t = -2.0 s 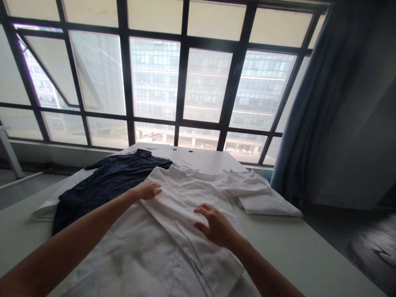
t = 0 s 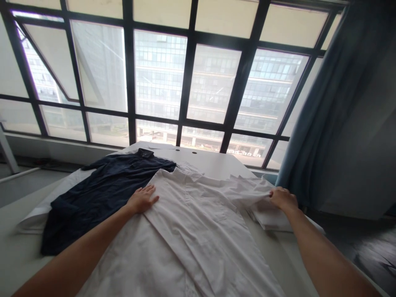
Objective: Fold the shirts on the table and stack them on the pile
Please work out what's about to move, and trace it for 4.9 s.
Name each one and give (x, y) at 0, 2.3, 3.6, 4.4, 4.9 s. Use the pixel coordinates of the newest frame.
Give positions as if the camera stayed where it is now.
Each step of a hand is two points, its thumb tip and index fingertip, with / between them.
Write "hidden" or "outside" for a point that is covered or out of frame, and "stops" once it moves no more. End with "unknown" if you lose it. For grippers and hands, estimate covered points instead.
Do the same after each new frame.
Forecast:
white long-sleeved shirt: (186, 229) (181, 242) (184, 221) (184, 221) (186, 229)
left hand: (157, 196)/(157, 189) (114, 264)/(139, 240) (166, 180)/(165, 174) (162, 192)/(161, 184) (135, 206)/(134, 200)
right hand: (272, 194)/(269, 193) (234, 212)/(230, 214) (207, 182)/(212, 179) (212, 196)/(215, 190) (236, 219)/(242, 216)

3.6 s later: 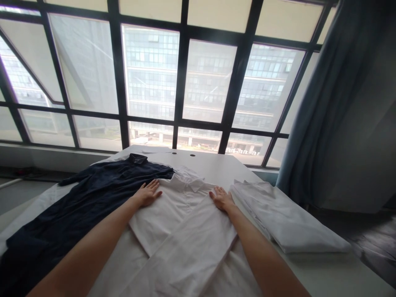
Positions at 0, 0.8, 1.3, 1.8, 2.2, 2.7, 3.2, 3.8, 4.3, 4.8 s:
white long-sleeved shirt: (184, 239) (184, 239) (189, 254) (188, 267) (193, 280) (205, 282) (193, 282) (194, 292) (192, 292) (190, 291)
left hand: (161, 192)/(161, 185) (157, 210)/(156, 199) (121, 237)/(120, 226) outside outside outside outside/(180, 279) outside outside/(181, 270) (169, 250)/(174, 234)
right hand: (210, 192)/(215, 187) (217, 210)/(220, 202) (250, 242)/(256, 235) (266, 267)/(275, 276) outside/(281, 292) (283, 296)/(261, 265) outside/(197, 291) outside outside outside

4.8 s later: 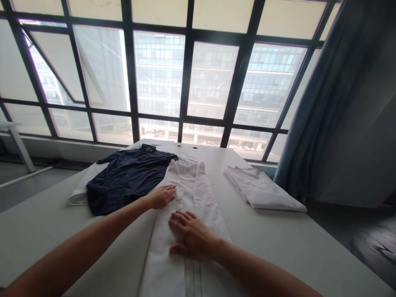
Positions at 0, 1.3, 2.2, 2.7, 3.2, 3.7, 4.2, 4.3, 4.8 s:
white long-sleeved shirt: (187, 219) (195, 200) (189, 206) (187, 218) (188, 217) (189, 215) (190, 214) stops
right hand: (168, 256)/(167, 223) (188, 242)/(193, 231) (184, 238)/(189, 222) (206, 217)/(203, 202) (223, 233)/(210, 207) unknown

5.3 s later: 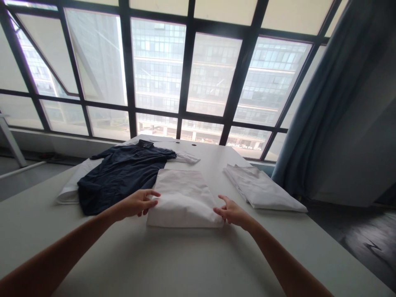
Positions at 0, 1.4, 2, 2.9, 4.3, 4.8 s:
white long-sleeved shirt: (184, 200) (192, 236) (189, 235) (193, 233) hidden (261, 186)
left hand: (163, 204)/(161, 199) (184, 245)/(195, 235) (175, 212)/(174, 198) (164, 202)/(160, 192) (163, 205)/(162, 195) (144, 188)/(142, 184)
right hand: (215, 209)/(219, 196) (200, 210)/(203, 208) (205, 201)/(207, 191) (216, 214)/(224, 218) unknown

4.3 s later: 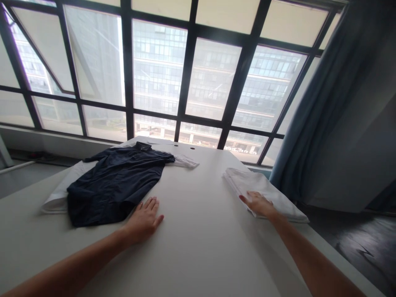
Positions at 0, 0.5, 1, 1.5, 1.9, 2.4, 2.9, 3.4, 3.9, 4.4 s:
navy short-sleeved shirt: (118, 181) (117, 180) (133, 200) (136, 219) (155, 214) (173, 213) (180, 206) (181, 215) (176, 205) (171, 238)
left hand: (161, 215)/(160, 203) (140, 196)/(139, 191) (171, 228)/(158, 235) (152, 213)/(155, 224) (148, 202)/(150, 199) (152, 219)/(154, 201) (157, 202)/(161, 190) (131, 222)/(140, 220) (132, 205)/(135, 203) (111, 222)/(123, 208)

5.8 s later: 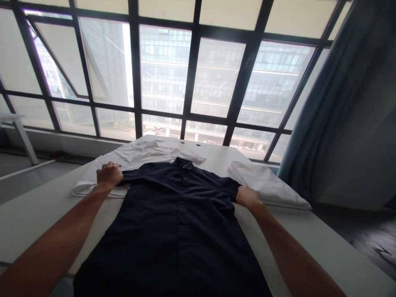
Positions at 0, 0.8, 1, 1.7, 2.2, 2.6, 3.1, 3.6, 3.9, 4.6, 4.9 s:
left hand: (125, 171)/(123, 167) (176, 192)/(173, 193) (182, 188)/(180, 190) (187, 186)/(183, 190) (187, 185)/(185, 189) (187, 185)/(185, 189) (187, 186)/(185, 189) (189, 184)/(183, 191) (187, 186)/(185, 191) (186, 184)/(186, 188) (184, 185)/(184, 188)

